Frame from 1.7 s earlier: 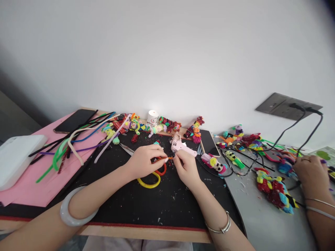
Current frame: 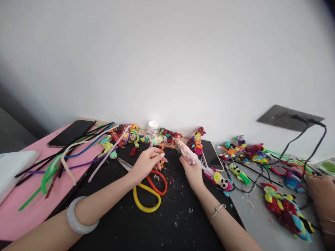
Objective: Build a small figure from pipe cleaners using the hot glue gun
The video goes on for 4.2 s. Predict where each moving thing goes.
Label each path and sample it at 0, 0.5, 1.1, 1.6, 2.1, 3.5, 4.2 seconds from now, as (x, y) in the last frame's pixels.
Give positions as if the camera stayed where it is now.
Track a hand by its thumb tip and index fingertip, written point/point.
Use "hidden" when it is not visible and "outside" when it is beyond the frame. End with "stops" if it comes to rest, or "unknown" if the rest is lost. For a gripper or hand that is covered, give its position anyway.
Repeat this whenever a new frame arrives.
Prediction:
short orange pipe cleaner: (162, 155) (162, 154) (162, 155) (162, 155) (160, 155) (167, 167) (165, 168)
pale pink hot glue gun: (187, 153) (182, 158) (181, 158) (181, 159) (180, 160) (179, 153) (179, 153)
left hand: (166, 154)/(164, 154) (165, 150)/(162, 156) (165, 151)/(162, 157) (164, 151)/(162, 156) (164, 151)/(161, 156) (171, 167)/(168, 171) (172, 167)/(167, 171)
right hand: (181, 157)/(181, 150) (177, 162)/(176, 163) (178, 162)/(177, 165) (178, 163)/(177, 165) (177, 164)/(178, 166) (179, 164)/(173, 162) (178, 163)/(173, 163)

